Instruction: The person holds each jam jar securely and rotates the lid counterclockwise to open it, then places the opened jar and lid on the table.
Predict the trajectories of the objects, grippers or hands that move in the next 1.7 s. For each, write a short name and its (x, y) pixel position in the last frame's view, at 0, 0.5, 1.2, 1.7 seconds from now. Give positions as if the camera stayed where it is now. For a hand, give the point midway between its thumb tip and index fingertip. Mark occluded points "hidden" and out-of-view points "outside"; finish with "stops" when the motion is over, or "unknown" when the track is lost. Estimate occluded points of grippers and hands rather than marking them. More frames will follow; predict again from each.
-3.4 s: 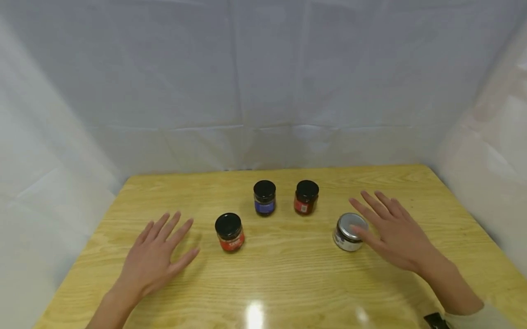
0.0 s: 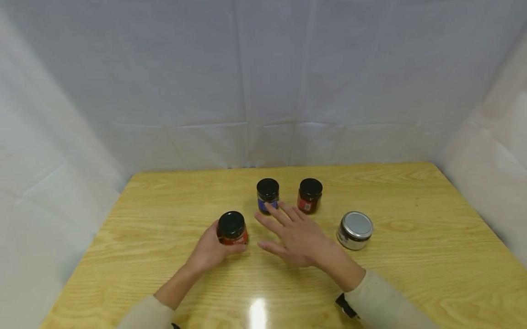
glass jam jar with orange-red label: (234, 236) (235, 236) (229, 227) (229, 224)
black lid of the orange-red label jar: (231, 223) (232, 224) (227, 215) (228, 211)
left hand: (234, 230) (234, 229) (231, 222) (231, 219)

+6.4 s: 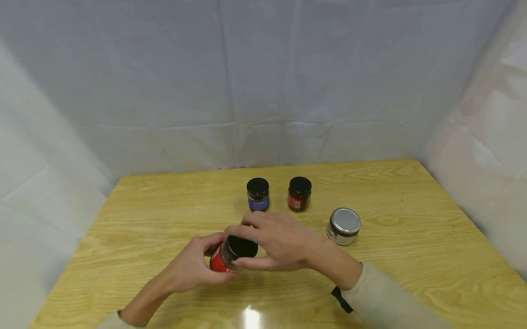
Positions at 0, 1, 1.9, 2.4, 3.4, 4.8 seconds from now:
glass jam jar with orange-red label: (225, 258) (224, 260) (221, 246) (221, 236) (219, 209) (221, 203)
black lid of the orange-red label jar: (242, 245) (243, 246) (257, 231) (256, 232) (254, 234) (255, 240)
left hand: (233, 254) (232, 256) (226, 242) (225, 233) (222, 209) (222, 201)
right hand: (225, 246) (230, 245) (245, 228) (245, 229) (244, 231) (245, 237)

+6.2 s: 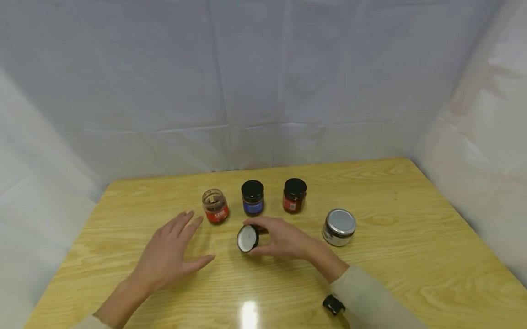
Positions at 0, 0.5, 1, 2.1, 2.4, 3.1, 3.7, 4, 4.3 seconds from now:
black lid of the orange-red label jar: (248, 239) (237, 245) (227, 251) (221, 255) (219, 257) stops
left hand: (202, 234) (203, 244) (200, 251) (196, 255) (196, 254) (194, 252) (204, 245) (211, 240) (222, 233)
right hand: (240, 235) (229, 243) (220, 249) (216, 253) (215, 255) (212, 253) (237, 235) (253, 224) (264, 213)

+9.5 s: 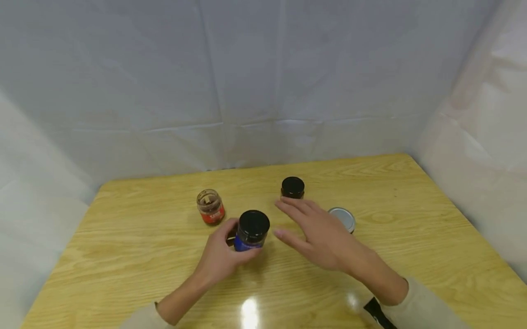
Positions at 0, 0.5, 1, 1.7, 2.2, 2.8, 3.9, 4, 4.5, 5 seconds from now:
glass jam jar with blue label: (249, 238) (247, 249) (244, 257) (244, 267) (246, 272) (244, 277) (242, 284) (242, 284) (242, 281) (243, 260)
black lid of the blue label jar: (254, 224) (257, 236) (262, 243) (264, 251) (266, 256) (265, 263) (263, 274) (264, 273) (268, 268) (278, 247)
left hand: (250, 232) (250, 243) (249, 251) (251, 261) (255, 266) (252, 271) (250, 280) (250, 280) (246, 281) (244, 258)
right hand: (268, 214) (258, 229) (246, 237) (248, 245) (249, 251) (249, 258) (253, 275) (254, 277) (258, 268) (268, 244)

